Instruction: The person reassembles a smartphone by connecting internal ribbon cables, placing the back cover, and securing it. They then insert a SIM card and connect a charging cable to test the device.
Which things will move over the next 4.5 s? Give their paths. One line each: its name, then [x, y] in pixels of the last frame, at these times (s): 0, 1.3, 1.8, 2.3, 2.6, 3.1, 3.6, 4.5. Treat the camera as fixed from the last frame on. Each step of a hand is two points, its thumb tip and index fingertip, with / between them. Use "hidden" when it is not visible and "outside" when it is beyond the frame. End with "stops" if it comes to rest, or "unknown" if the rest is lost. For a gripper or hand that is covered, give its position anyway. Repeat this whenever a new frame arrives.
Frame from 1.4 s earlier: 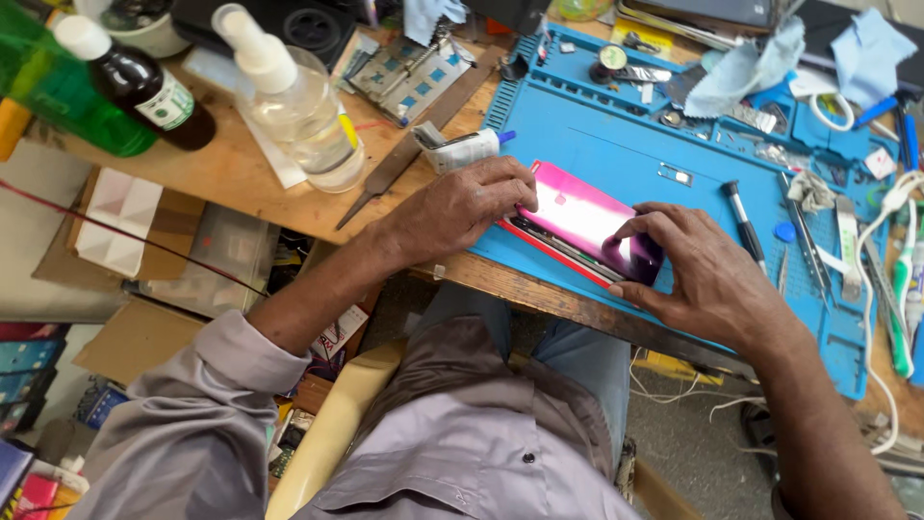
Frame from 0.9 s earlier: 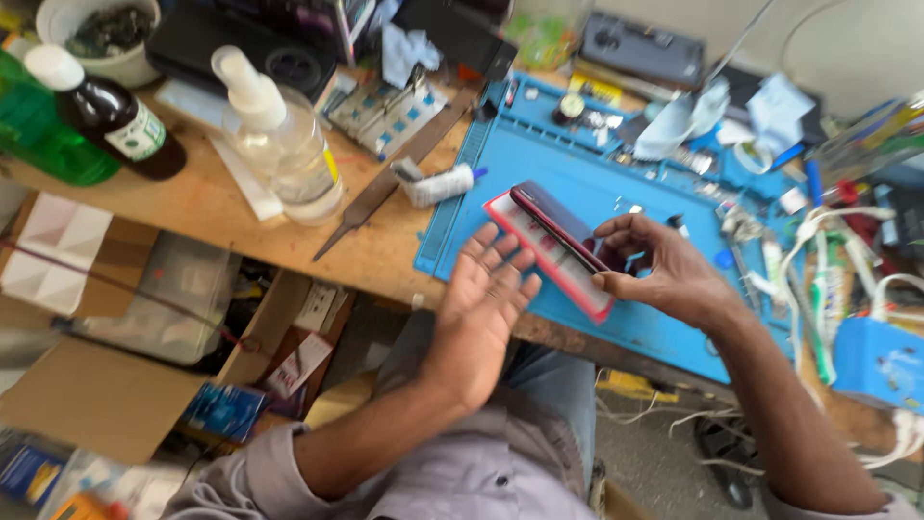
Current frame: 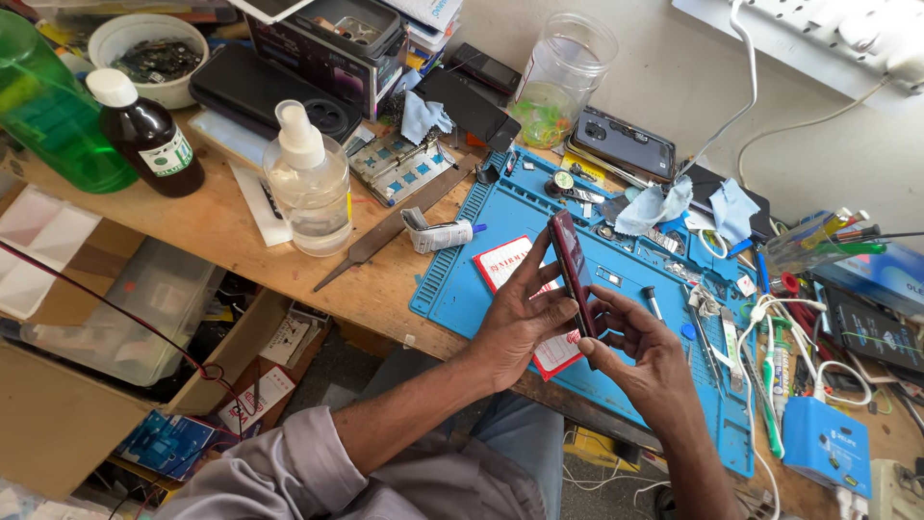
magenta smartphone: [573, 283] [599, 310] [600, 275] [601, 283] [612, 291] [615, 279] [613, 279] [553, 285]
left hand: [575, 308]/[548, 227] [584, 260]/[609, 260] [579, 221]/[602, 224] [568, 270]/[573, 293] [591, 303]/[602, 266] [597, 280]/[605, 248] [597, 265]/[613, 242] [551, 283]/[559, 261]
right hand: [580, 347]/[593, 291] [644, 275]/[645, 264] [610, 307]/[609, 299] [619, 327]/[637, 300] [623, 311]/[640, 284] [726, 309]/[730, 303] [636, 296]/[655, 261] [573, 306]/[576, 282]

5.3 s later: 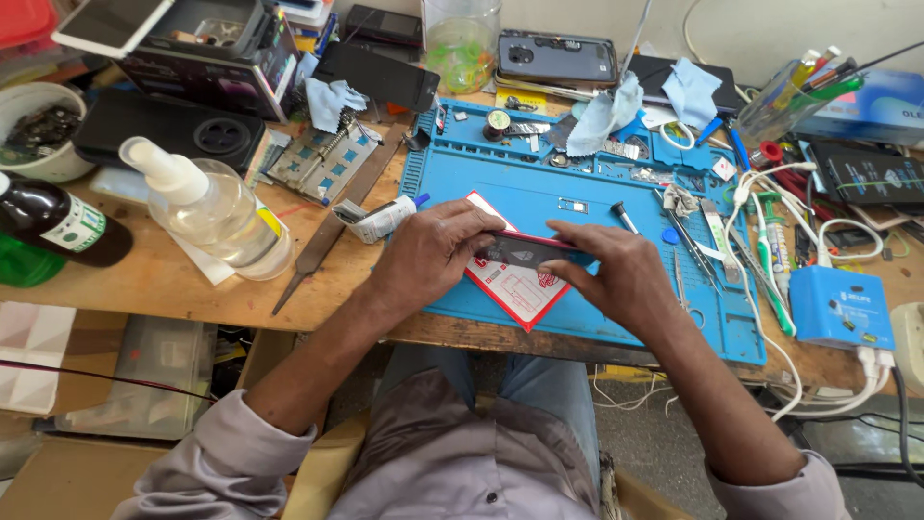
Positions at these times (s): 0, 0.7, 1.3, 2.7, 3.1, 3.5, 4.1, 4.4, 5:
magenta smartphone: [525, 251] [551, 234] [523, 241] [514, 247] [528, 248] [517, 243] [465, 236] [478, 258] [479, 253]
SIM tray: [573, 205] [573, 205] [573, 205] [573, 205] [573, 205] [573, 205] [573, 205] [591, 199] [574, 171]
left hand: [491, 242]/[501, 227] [535, 222]/[543, 194] [480, 217]/[483, 191] [486, 236]/[489, 217] [480, 238]/[483, 219] [467, 235]/[467, 210] [507, 195]/[511, 169] [529, 226]/[522, 208] [535, 142]/[534, 144]
right hand: [550, 266]/[553, 233] [566, 242]/[570, 216] [546, 255]/[550, 228] [556, 248]/[554, 229] [585, 259]/[589, 241] [572, 282]/[577, 256] [589, 210]/[585, 203] [606, 204]/[599, 193] [582, 206]/[581, 202]

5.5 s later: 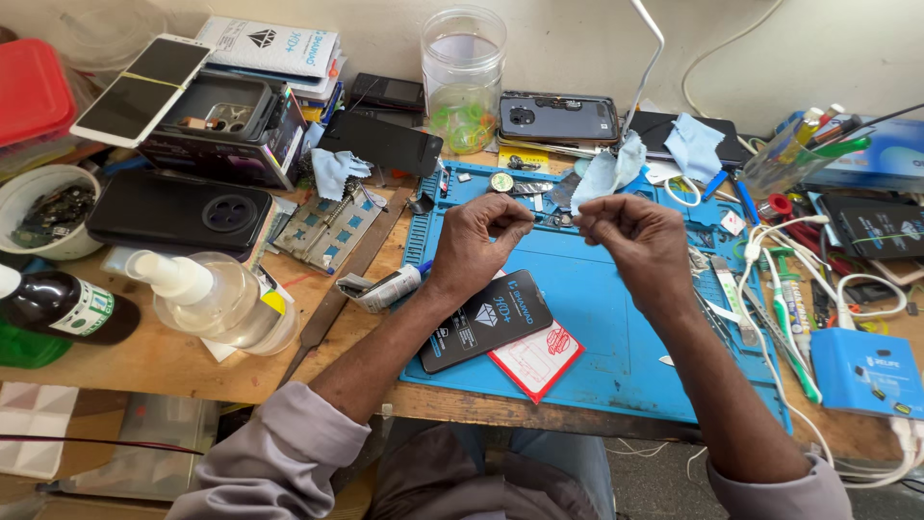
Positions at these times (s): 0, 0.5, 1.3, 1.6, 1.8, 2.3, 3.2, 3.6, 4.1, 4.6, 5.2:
magenta smartphone: [484, 319] [484, 319] [484, 319] [484, 319] [484, 319] [484, 319] [484, 319] [484, 319] [484, 319] [484, 319] [503, 326]
SIM tray: [563, 220] [547, 239] [574, 278] [591, 272] [562, 204] [548, 204] [551, 212] [554, 215] [556, 220] [556, 219] [586, 247]
left hand: [530, 227]/[529, 219] [531, 233]/[532, 226] [571, 293]/[561, 268] [577, 275]/[574, 269] [557, 216]/[559, 219] [536, 208]/[535, 221] [540, 217]/[541, 222] [542, 223]/[547, 225] [544, 225]/[549, 227] [548, 228]/[547, 228] [527, 330]/[510, 300]
right hand: [587, 220]/[582, 210] [565, 228]/[567, 217] [603, 197]/[605, 192] [613, 198]/[616, 190] [604, 206]/[608, 190] [574, 223]/[574, 213] [567, 227]/[565, 215] [560, 233]/[564, 208] [559, 234]/[564, 208] [556, 233]/[562, 198] [588, 253]/[593, 218]

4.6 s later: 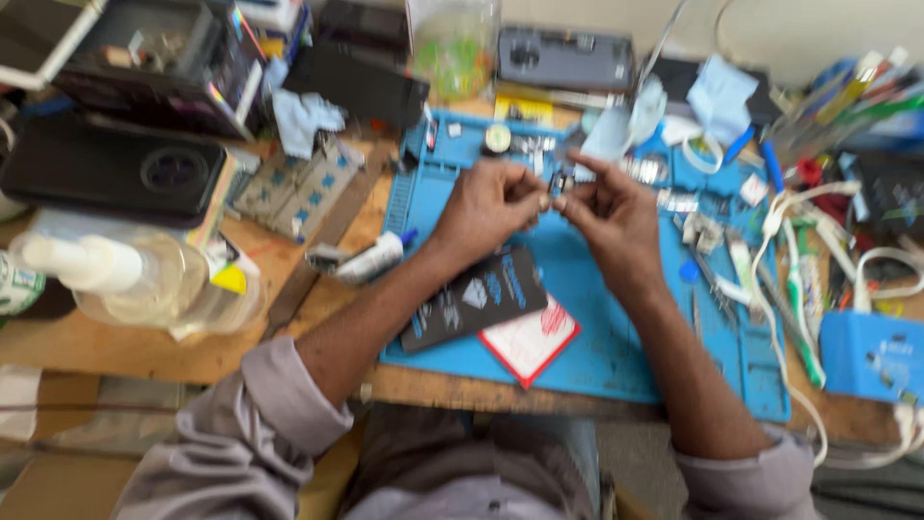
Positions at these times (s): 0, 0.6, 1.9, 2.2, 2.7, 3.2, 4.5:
magenta smartphone: [472, 298] [492, 305] [504, 311] [514, 316] [521, 300] [517, 297] [524, 307]
SIM tray: [559, 186] [594, 225] [549, 311] [554, 310] hidden hidden hidden
left hand: [549, 196]/[547, 196] [520, 317]/[502, 282] [525, 325]/[528, 316] [529, 333]/[527, 323] [524, 310]/[523, 291] [509, 260]/[518, 249] [496, 323]/[504, 305]
right hand: [558, 203]/[567, 161] [595, 231]/[603, 191] [570, 329]/[566, 308] [576, 316]/[571, 312] [598, 284]/[580, 258] [541, 331]/[528, 306] [577, 347]/[583, 329]

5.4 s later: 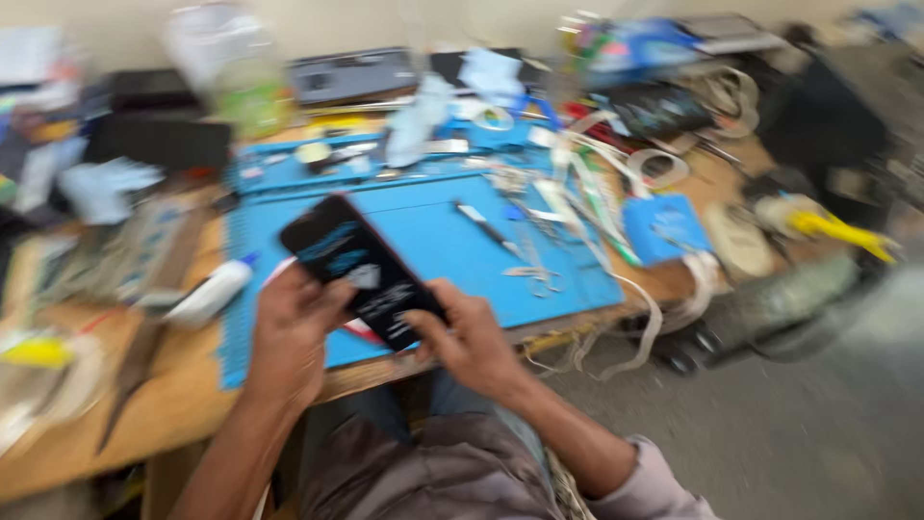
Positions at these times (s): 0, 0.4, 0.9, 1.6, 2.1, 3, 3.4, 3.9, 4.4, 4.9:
magenta smartphone: [361, 273] [318, 282] [418, 383] [611, 453] [678, 437] [587, 453] [577, 464] [575, 462] [563, 457] [615, 418]
white charging cable: [554, 372] [554, 372] [554, 372] [748, 435] [662, 464] outside outside outside outside [564, 510]
left hand: [349, 290]/[345, 269] [339, 341]/[334, 296] [428, 441]/[431, 393] [597, 482]/[607, 459] [652, 479]/[661, 438] [577, 484]/[587, 452] [571, 486]/[588, 456] [573, 489]/[580, 454] [587, 498]/[562, 447] [614, 470]/[615, 438]
right hand: [405, 314]/[405, 301] [622, 356]/[611, 367] [595, 381]/[593, 369] [733, 463]/[712, 460] outside [682, 519]/[682, 486] [639, 516]/[626, 492] [639, 514]/[626, 490] [620, 493]/[610, 478] [620, 463]/[617, 430]

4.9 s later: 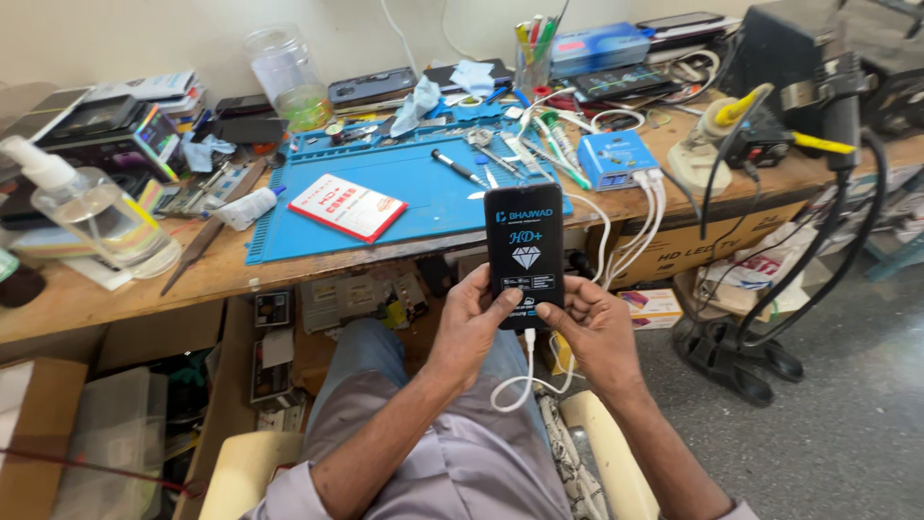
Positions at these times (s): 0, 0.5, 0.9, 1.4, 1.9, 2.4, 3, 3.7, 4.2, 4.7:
magenta smartphone: [525, 256] [537, 252] [540, 247] [536, 255] [532, 250] [291, 240] [297, 167] [316, 155] [321, 161] [336, 183]
white charging cable: [517, 393] [514, 387] [510, 399] [511, 412] [506, 401] [418, 373] [397, 304] [369, 290] stops
small crumpled grey cloth: [478, 139] [478, 139] [478, 139] [478, 139] [478, 139] [478, 139] [480, 111] [344, 205] [311, 142] [307, 126]
left hand: [520, 291]/[523, 268] [519, 304]/[527, 290] [517, 306]/[518, 304] [502, 298]/[523, 290] [491, 293]/[512, 284] [220, 242]/[285, 200] [243, 164]/[297, 136] [271, 159]/[329, 137] [279, 167]/[327, 138] [284, 166]/[339, 140]
right hand: [540, 306]/[541, 283] [548, 303]/[547, 284] [553, 298]/[552, 280] [552, 293]/[544, 284] [547, 297]/[541, 279] [463, 119]/[458, 113] [437, 98]/[435, 93] [308, 190]/[297, 172] [270, 133]/[269, 120] [259, 110]/[254, 97]

